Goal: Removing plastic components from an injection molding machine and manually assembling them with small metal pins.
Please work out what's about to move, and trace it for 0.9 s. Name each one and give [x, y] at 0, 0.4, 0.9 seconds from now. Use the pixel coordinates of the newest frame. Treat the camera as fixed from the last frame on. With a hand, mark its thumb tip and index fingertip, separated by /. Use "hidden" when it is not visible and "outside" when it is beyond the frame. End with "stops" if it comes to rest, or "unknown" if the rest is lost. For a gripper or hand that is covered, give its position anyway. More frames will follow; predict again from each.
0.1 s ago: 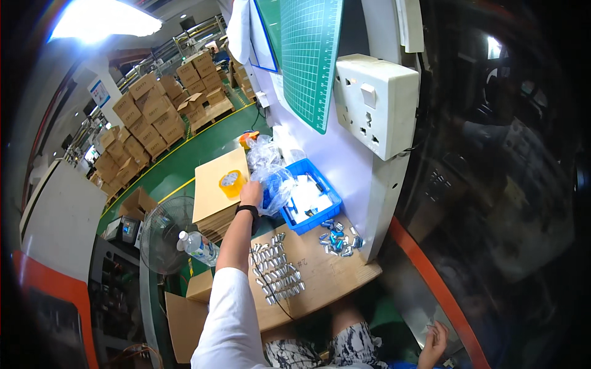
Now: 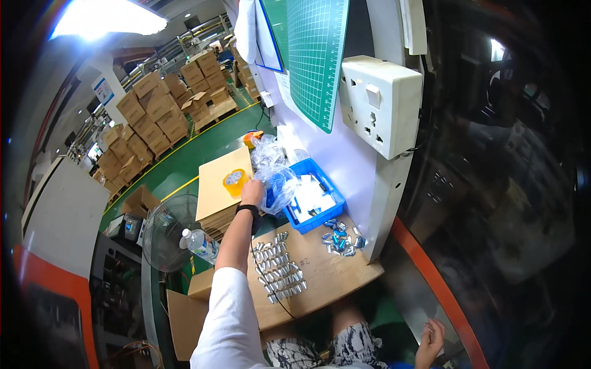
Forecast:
clear plastic bag: [280, 188] [269, 196] [269, 196]
left hand: [263, 186]/[258, 187] [245, 182]/[242, 181] outside
right hand: [427, 332]/[431, 322] [419, 312]/[418, 304] outside

